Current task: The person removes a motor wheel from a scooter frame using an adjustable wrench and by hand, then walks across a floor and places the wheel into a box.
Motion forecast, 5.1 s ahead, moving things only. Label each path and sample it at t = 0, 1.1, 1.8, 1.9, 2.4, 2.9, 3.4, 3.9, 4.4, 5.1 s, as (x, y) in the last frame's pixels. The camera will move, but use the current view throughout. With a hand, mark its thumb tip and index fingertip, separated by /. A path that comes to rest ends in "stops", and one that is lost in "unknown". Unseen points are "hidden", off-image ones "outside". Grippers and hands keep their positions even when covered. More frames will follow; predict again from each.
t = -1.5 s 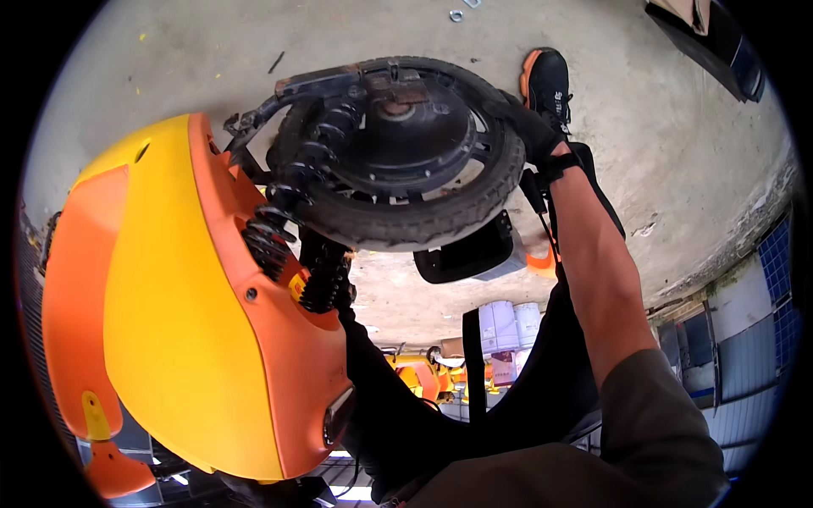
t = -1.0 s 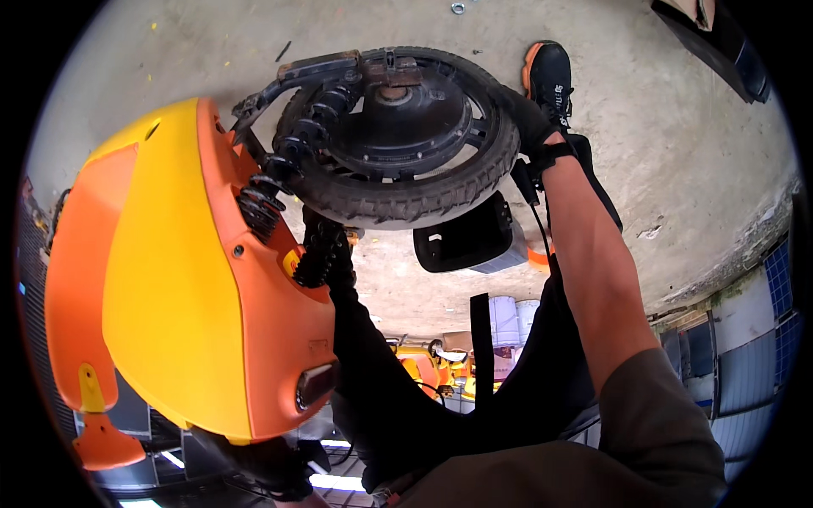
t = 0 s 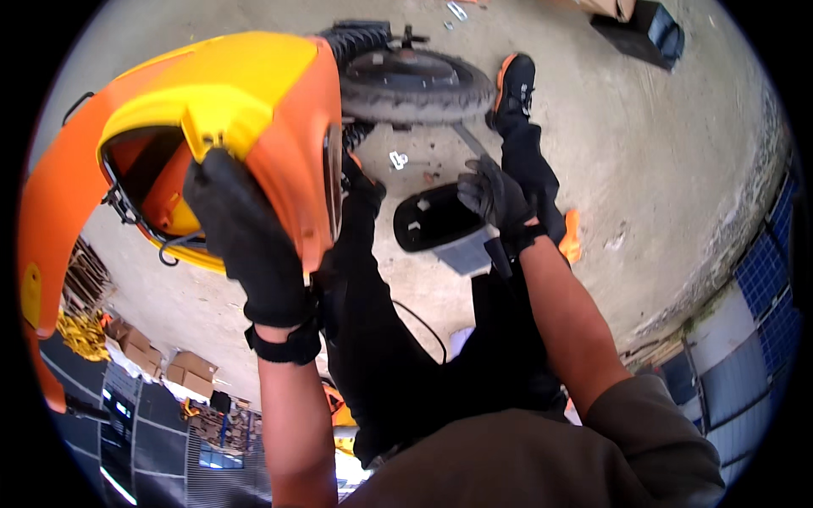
orange and yellow scooter: (222, 140) (206, 158) (346, 114) (346, 114) (346, 114) (346, 114) (346, 114) (214, 159) (230, 173) (264, 174)
black motor wheel with tire: (413, 86) (409, 97) (422, 126) stops
left hand: (243, 176)/(215, 152) (249, 159)/(225, 156) (443, 305)/(442, 288) (452, 301)/(452, 284) (451, 293)/(451, 277) (408, 249)/(403, 229) (331, 213)/(297, 198) (310, 204)/(265, 211) (293, 228)/(263, 261) (309, 243)/(271, 273)
right hand: (487, 159)/(469, 166) (486, 209)/(481, 213) (458, 133)/(463, 126) (468, 121)/(473, 114) (427, 105)/(427, 98) (413, 87)/(412, 89) (390, 95)/(386, 97) (384, 110)/(380, 108) (381, 114)/(379, 109) (377, 116)/(374, 118)

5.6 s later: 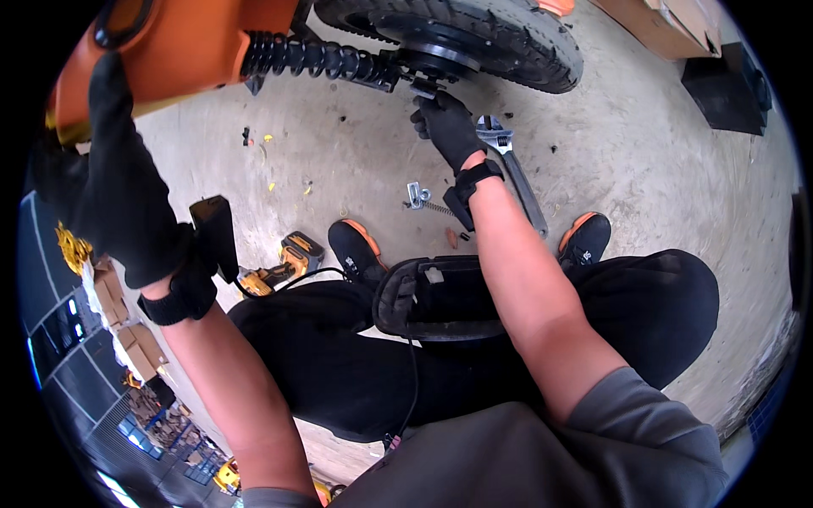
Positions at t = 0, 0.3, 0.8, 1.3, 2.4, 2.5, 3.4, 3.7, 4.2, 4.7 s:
orange and yellow scooter: (165, 51) (190, 84) (125, 147) (107, 103) (172, 40) (171, 39) (158, 57) (156, 61) (154, 77) (160, 93)
black motor wheel with tire: (451, 38) (451, 38) (451, 38) (451, 38) (424, 2) (424, 1) (418, 0) (421, 3) (429, 8) (430, 16)
right hand: (417, 102)/(418, 97) (432, 105)/(434, 110) outside (574, 20)/outside (491, 54)/outside (491, 53)/outside (497, 50)/outside (498, 54)/outside (512, 61)/(519, 2) (522, 65)/(530, 5)

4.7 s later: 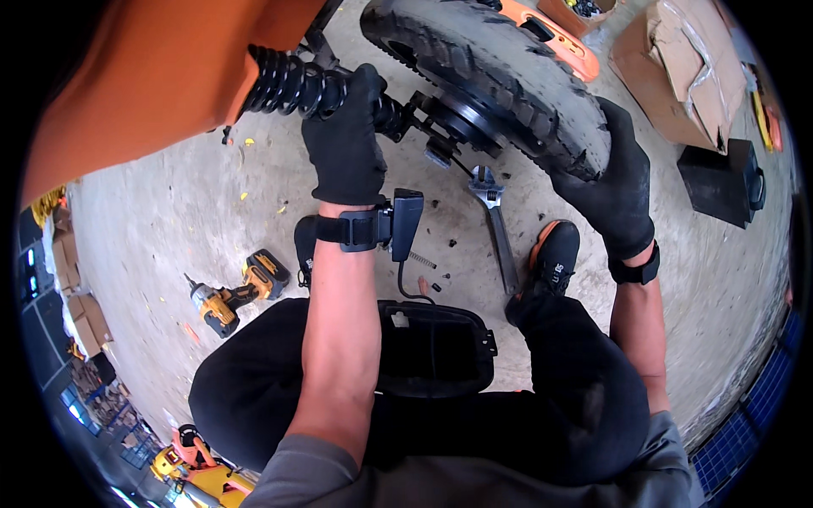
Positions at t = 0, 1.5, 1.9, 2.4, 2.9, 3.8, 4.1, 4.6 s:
orange and yellow scooter: (146, 76) (155, 72) (235, 73) (257, 63) stops
black motor wheel with tire: (489, 86) (495, 96) (502, 101) (504, 103) (504, 99) (504, 96) (503, 96) (496, 95)
left hand: (365, 76)/(365, 76) (369, 75)/(356, 82) (382, 76)/(374, 74) (390, 110)/(381, 106) (498, 156)/(483, 146) (481, 128)/(482, 127) (479, 127)/(480, 126) (482, 133)/(451, 148)
right hand: (556, 159)/(588, 100) (558, 158)/(596, 109) (572, 163)/(600, 106) (569, 160)/(597, 106) (569, 161)/(600, 105) (570, 159)/(599, 106) (574, 160)/(599, 104) (562, 165)/(596, 103)

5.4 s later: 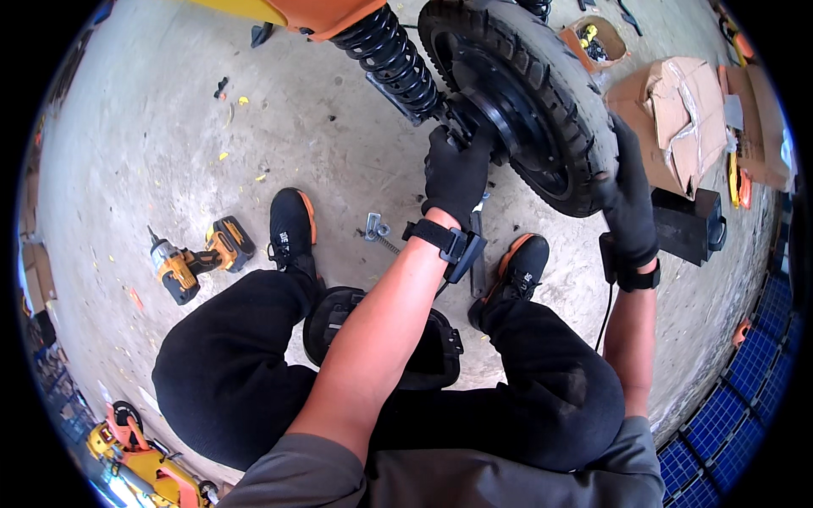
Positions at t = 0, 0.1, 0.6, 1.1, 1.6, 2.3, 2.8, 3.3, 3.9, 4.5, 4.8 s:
black motor wheel with tire: (518, 107) (519, 106) (522, 101) (522, 104) (505, 108) (519, 110) (508, 101) (504, 100) (495, 101) (497, 101) (504, 98)
left hand: (491, 130)/(459, 133) (489, 129)/(461, 134) (497, 131)/(462, 135) (482, 133)/(468, 140) (464, 133)/(460, 140) (487, 131)/(477, 137) (484, 128)/(467, 147) (481, 124)/(460, 143) (459, 120)/(452, 133) (450, 119)/(449, 132) (467, 120)/(454, 137)
right hand: (593, 173)/(609, 117) (618, 148)/(611, 104) (582, 114)/(562, 103) (580, 125)/(557, 107) (574, 158)/(546, 158) (552, 160)/(537, 162) (559, 148)/(540, 149) (560, 140)/(536, 142) (549, 158)/(530, 148) stops

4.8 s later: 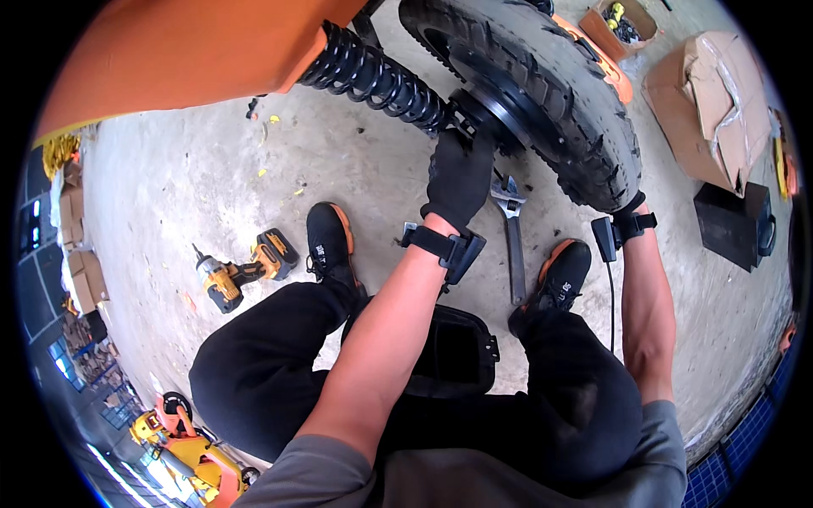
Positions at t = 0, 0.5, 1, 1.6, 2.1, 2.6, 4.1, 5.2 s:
black motor wheel with tire: (527, 95) (493, 109) (476, 107) (482, 111) (482, 111) (495, 101) (499, 99) (541, 129)
left hand: (485, 126)/(477, 143) (470, 132)/(477, 131) (444, 132)/(456, 127) (437, 129)/(450, 129) (437, 129)/(450, 126) (438, 131)/(452, 131) (461, 134)/(470, 136) (493, 167)/(485, 153)
right hand: (582, 152)/(566, 147) (574, 189)/(568, 155) (561, 191)/(562, 152) (575, 167)/(565, 150) (601, 143)/(593, 147) (563, 180)/(602, 120) (565, 193)/(606, 138) (593, 169)/(629, 134)

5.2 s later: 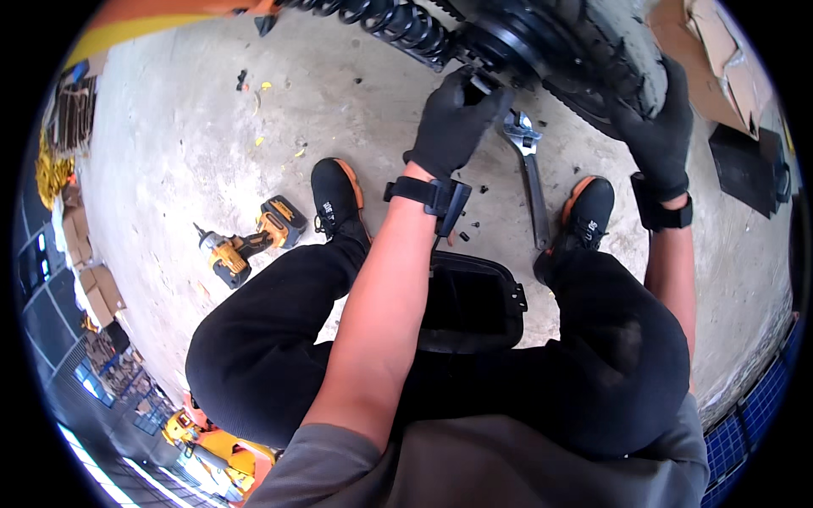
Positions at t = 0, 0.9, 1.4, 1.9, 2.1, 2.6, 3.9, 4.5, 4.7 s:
orange and yellow scooter: (171, 13) (171, 13) (171, 13) (171, 13) (171, 13) (171, 13) (171, 13) outside outside
black motor wheel with tire: (553, 53) (554, 36) (526, 30) (518, 24) (517, 20) (515, 18) (540, 28) (535, 29) (531, 31)
left hand: (506, 93)/(495, 83) (470, 91)/(472, 79) (467, 81)/(483, 81) (464, 88)/(476, 82) (462, 82)/(474, 80) (456, 81)/(469, 78) (316, 1)/(297, 46) outside/(288, 17) outside/(287, 13)
right hand: (612, 90)/(645, 55) (613, 92)/(638, 47) (646, 60)/(623, 42) (638, 58)/(620, 43) (631, 52)/(617, 43) (644, 71)/(633, 49) (634, 35)/(639, 5) (602, 86)/(628, 26) (599, 87)/(630, 31)

